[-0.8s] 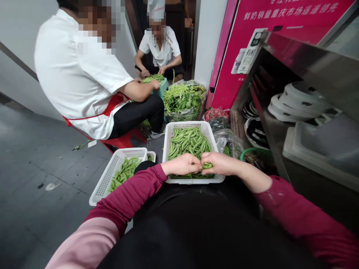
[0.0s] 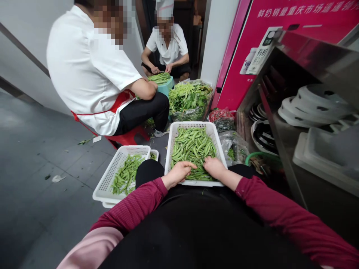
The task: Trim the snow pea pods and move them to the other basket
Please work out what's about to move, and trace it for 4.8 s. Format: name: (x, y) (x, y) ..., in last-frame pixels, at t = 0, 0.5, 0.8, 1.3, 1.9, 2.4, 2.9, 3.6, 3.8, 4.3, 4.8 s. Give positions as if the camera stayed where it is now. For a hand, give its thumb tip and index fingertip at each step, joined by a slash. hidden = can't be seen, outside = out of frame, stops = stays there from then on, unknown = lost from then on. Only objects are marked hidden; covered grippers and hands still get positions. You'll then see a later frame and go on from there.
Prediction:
bunch of green snow pea pods: (209, 161) (217, 175) (213, 177) (217, 185) (223, 191) (217, 169) (204, 162) (212, 171) (209, 169) (218, 170) (217, 172)
left hand: (192, 169)/(196, 168) (205, 173)/(204, 176) (205, 174)/(202, 174) (189, 160)/(189, 163) (197, 185)/(195, 184) (198, 169)/(197, 174) (191, 175)/(195, 170) (201, 172)/(202, 175) (198, 168)/(200, 169) (195, 176)/(194, 177) (202, 174)/(203, 179)
right hand: (208, 166)/(206, 169) (206, 166)/(209, 167) (204, 166)/(206, 168) (206, 177)/(209, 175) (210, 188)/(209, 188) (214, 159)/(211, 159) (204, 163)/(203, 165) (209, 176)/(203, 175) (204, 175)/(201, 171) (212, 161)/(210, 159) (212, 165)/(209, 162)

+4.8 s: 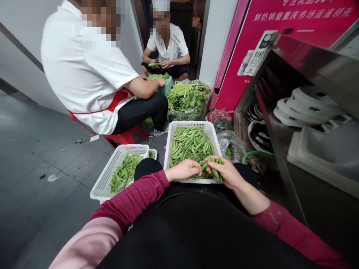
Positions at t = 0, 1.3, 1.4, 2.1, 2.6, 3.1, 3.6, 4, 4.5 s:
bunch of green snow pea pods: (215, 169) (212, 155) (213, 161) (211, 174) (212, 174) (233, 147) (210, 155) (209, 163) (208, 170)
left hand: (200, 171)/(201, 176) (195, 166)/(193, 172) (201, 166)/(196, 171) (194, 166)/(193, 169) (198, 174)/(198, 174) (193, 166)/(189, 171) (194, 166)/(190, 171) (201, 164)/(200, 169) (197, 169)/(198, 173)
right hand: (209, 162)/(206, 159) (205, 157)/(206, 156) (205, 156)/(206, 157) (202, 168)/(204, 165) (203, 174)/(203, 173) (226, 142)/(223, 139) (208, 158)/(207, 159) (204, 165)/(201, 164) (204, 170)/(201, 168)

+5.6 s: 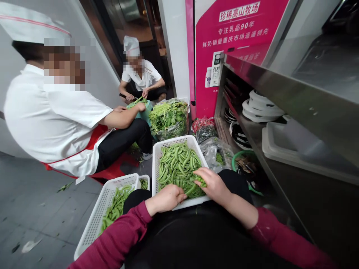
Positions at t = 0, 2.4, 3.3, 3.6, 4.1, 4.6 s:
bunch of green snow pea pods: (200, 181) (199, 184) (178, 205) (188, 189) (199, 181) (187, 191)
left hand: (187, 196)/(182, 205) (170, 187)/(171, 193) (170, 199)/(172, 204) (174, 195)/(180, 193) (177, 202)/(176, 208) (175, 187)/(178, 191)
right hand: (195, 183)/(191, 178) (191, 186)/(190, 182) (173, 213)/(170, 208) (181, 193)/(181, 189) (191, 182)/(188, 176) (180, 187)/(180, 185)

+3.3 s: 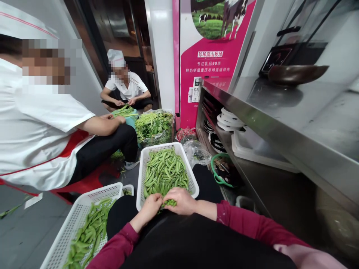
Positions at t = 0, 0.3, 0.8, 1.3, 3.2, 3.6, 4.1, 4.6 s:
bunch of green snow pea pods: (169, 203) (179, 186) (188, 177) (178, 189) hidden hidden hidden hidden
left hand: (161, 199)/(163, 204) (166, 193)/(171, 192) (169, 199)/(168, 205) (166, 186)/(169, 190) (166, 202)/(170, 202) (160, 195)/(164, 193) (165, 185)/(169, 190) (167, 187)/(168, 191)
right hand: (166, 208)/(163, 205) (173, 189)/(172, 186) (181, 180)/(178, 175) (171, 185)/(171, 185) (92, 200)/(97, 198) (175, 180)/(176, 182) (177, 184)/(177, 185) (175, 188)/(171, 187)

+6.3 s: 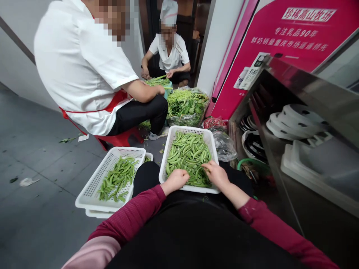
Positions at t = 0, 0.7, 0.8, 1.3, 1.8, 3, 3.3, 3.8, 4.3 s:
bunch of green snow pea pods: (205, 170) (210, 167) (208, 168) (202, 173) (211, 179) (199, 170) (206, 168) (205, 170) (217, 166)
left hand: (186, 177)/(187, 182) (197, 176)/(200, 177) (198, 176)/(198, 178) (195, 181)/(194, 182) (182, 158)/(184, 161) (188, 168)/(183, 174) (198, 172)/(200, 175) (197, 170)/(197, 175) (187, 167)/(192, 169)
right hand: (206, 168)/(202, 166) (204, 164)/(207, 169) (203, 165)/(205, 168) (198, 167)/(202, 172) (205, 174)/(205, 180) (199, 173)/(199, 175) (205, 170)/(205, 168) (201, 174)/(203, 171) (212, 163)/(212, 161)

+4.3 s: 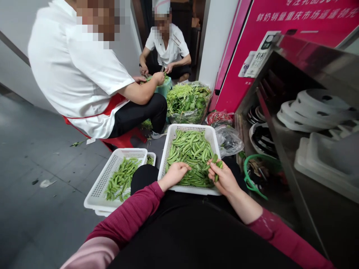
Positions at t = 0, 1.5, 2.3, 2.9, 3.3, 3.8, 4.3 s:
bunch of green snow pea pods: (217, 167) hidden (208, 173) (219, 169) (214, 172) (239, 156) hidden
left hand: (186, 168)/(192, 169) (189, 170)/(186, 175) (198, 174)/(200, 181) (191, 173)/(195, 176) (198, 182)/(197, 189) (189, 162)/(185, 171) (188, 172)/(187, 174)

